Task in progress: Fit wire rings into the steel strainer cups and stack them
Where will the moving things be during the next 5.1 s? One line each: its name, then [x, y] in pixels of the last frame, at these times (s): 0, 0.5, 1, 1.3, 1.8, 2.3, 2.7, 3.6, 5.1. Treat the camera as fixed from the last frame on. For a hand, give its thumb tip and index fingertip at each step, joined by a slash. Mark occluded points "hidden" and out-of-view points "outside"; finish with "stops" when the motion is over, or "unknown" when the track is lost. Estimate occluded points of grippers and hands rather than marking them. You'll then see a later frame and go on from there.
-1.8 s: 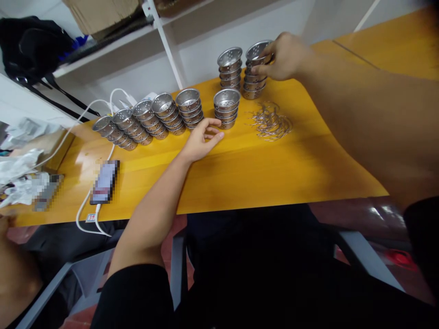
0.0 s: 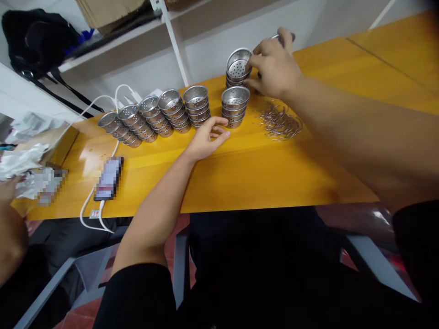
stack of steel strainer cups: [239, 69] [245, 72] [252, 87] [249, 91] [245, 91] [249, 104] [234, 119] [231, 119] [241, 110]
short stack of steel strainer cups: [235, 106] [235, 104] [227, 99] [226, 100] [223, 99] [225, 95] stops
left hand: [229, 135]/[227, 125] [235, 143]/[238, 129] [236, 146]/[232, 126] [231, 144]/[226, 125] [229, 141]/[224, 124] [233, 140]/[226, 115] [237, 143]/[228, 113] [238, 143]/[229, 110] [235, 131]/[227, 106]
right hand: [242, 83]/[243, 70] [246, 84]/[250, 71] [257, 90]/[259, 81] [252, 97]/[254, 80] [236, 111]/[247, 77] [239, 125]/[241, 92] [221, 143]/[222, 107] [218, 144]/[216, 109] [233, 124]/[230, 108]

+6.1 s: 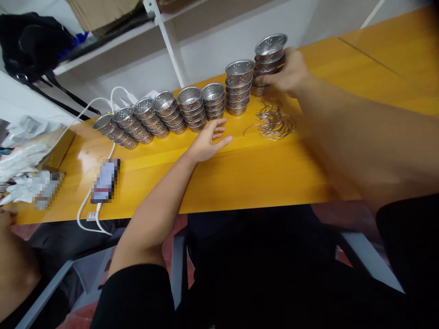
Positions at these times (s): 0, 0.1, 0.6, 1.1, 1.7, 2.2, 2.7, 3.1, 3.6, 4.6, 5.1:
tall stack of steel strainer cups: [268, 64] [277, 65] [232, 116] [268, 75] [229, 119] [233, 119] [281, 71] [265, 75] stops
thin wire ring: hidden hidden hidden hidden hidden hidden hidden hidden hidden [278, 97] [268, 107]
left hand: [229, 140]/[227, 122] [229, 139]/[226, 122] [235, 144]/[224, 109] [233, 147]/[222, 106] [237, 141]/[220, 103] [240, 145]/[220, 102] [224, 137]/[219, 126] [215, 131]/[209, 122] [218, 135]/[212, 122] [217, 137]/[213, 126] [217, 137]/[213, 127]
right hand: [255, 85]/[263, 61] [261, 80]/[266, 62] [219, 142]/[220, 108] [235, 107]/[247, 74] [213, 143]/[217, 110] [224, 150]/[222, 103] [264, 88]/[293, 56] [257, 92]/[271, 65] [243, 100]/[264, 72] [283, 96]/[286, 98] [274, 105]/[269, 105]

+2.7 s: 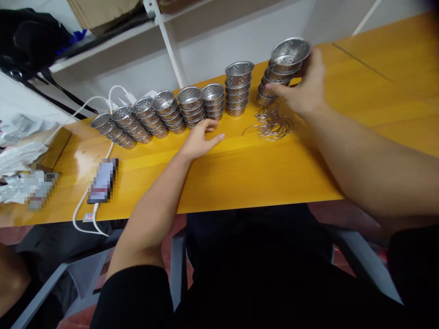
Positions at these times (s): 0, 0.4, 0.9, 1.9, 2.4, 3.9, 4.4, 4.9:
tall stack of steel strainer cups: [281, 71] [266, 75] [264, 73] stops
stack of steel strainer cups: [238, 89] [238, 89] [238, 89] [238, 89] [238, 89] [236, 79] stops
stack of steel strainer cups: [192, 107] [192, 101] [191, 102] [190, 103] [190, 103] [190, 103] [190, 93] [190, 94]
stack of steel strainer cups: [169, 111] [169, 111] [169, 111] [169, 111] [169, 111] [168, 100] stops
thin wire ring: hidden hidden hidden [276, 98] [267, 108] hidden hidden hidden
left hand: [224, 136]/[219, 125] [214, 131]/[209, 122] [217, 134]/[211, 121] [216, 137]/[213, 126] [217, 137]/[213, 126] [193, 129]/[189, 126] [205, 131]/[202, 122] [192, 132]/[184, 133]
right hand: [263, 89]/[292, 58] [256, 92]/[270, 66] [242, 100]/[263, 73] [281, 97]/[284, 100] [273, 106]/[268, 106] [230, 121]/[226, 107] [221, 127]/[214, 114] [254, 103]/[250, 99]

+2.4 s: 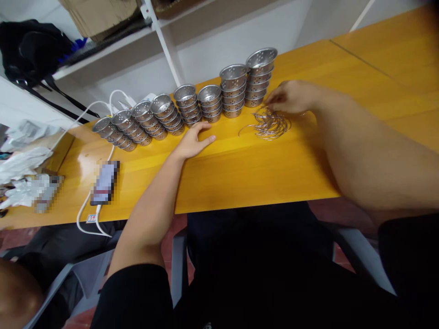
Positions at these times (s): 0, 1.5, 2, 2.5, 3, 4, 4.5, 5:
stack of steel strainer cups: [233, 90] [231, 81] stops
short stack of steel strainer cups: [211, 103] [211, 103] [211, 103] [211, 103] [204, 95] [208, 92] stops
stack of steel strainer cups: [167, 114] [166, 103] stops
left hand: [215, 138]/[211, 128] [191, 131]/[188, 128] [203, 132]/[200, 124] [191, 134]/[182, 135] [183, 135]/[169, 134] unknown
right hand: [270, 106]/[265, 106] [228, 122]/[223, 109] [218, 129]/[212, 116] [251, 104]/[247, 100] [209, 124]/[205, 114] [217, 140]/[216, 138] [218, 140]/[216, 139] [227, 110]/[227, 110]

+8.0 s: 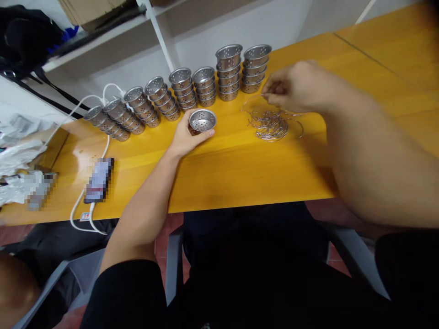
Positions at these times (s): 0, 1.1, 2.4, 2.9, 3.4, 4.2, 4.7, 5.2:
perforated steel strainer cup: [202, 122] [210, 122] [210, 128] [210, 126] [208, 124] [206, 124] [207, 123] [205, 126]
thin wire ring: [260, 100] [216, 113] [211, 126] [210, 127] [208, 122] [206, 122] [207, 120] hidden
left hand: [210, 137]/[201, 112] [223, 141]/[209, 111] [223, 146]/[216, 117] [223, 140]/[215, 119] [221, 139]/[211, 115] [218, 138]/[209, 113] [219, 136]/[208, 113] [215, 138]/[203, 118]
right hand: [266, 100]/[262, 101] [208, 115]/[219, 114] [208, 135]/[223, 123] [206, 138]/[221, 126] [209, 130]/[215, 118] [216, 135]/[210, 129] [217, 128]/[213, 115] [230, 102]/[236, 100]

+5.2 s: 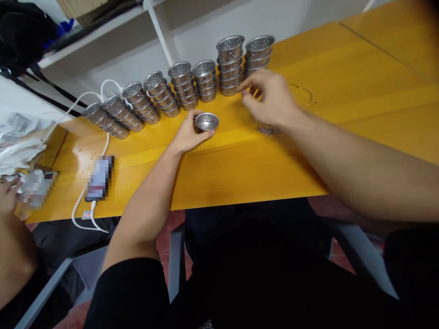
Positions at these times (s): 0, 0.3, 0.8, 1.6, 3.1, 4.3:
perforated steel strainer cup: [260, 45] [260, 45] [257, 48] [234, 75] [199, 109] [195, 109]
thin wire ring: hidden hidden hidden hidden [261, 107] [265, 80]
left hand: [216, 134]/[203, 115] [214, 134]/[198, 111] [212, 137]/[200, 111] [214, 133]/[199, 91] [210, 127]/[194, 93] [207, 124]/[191, 93]
right hand: [231, 97]/[237, 95] [273, 60]/[271, 37] [243, 66]/[269, 40] [229, 97]/[228, 56] [265, 108]/[265, 109] [265, 72]/[255, 72]

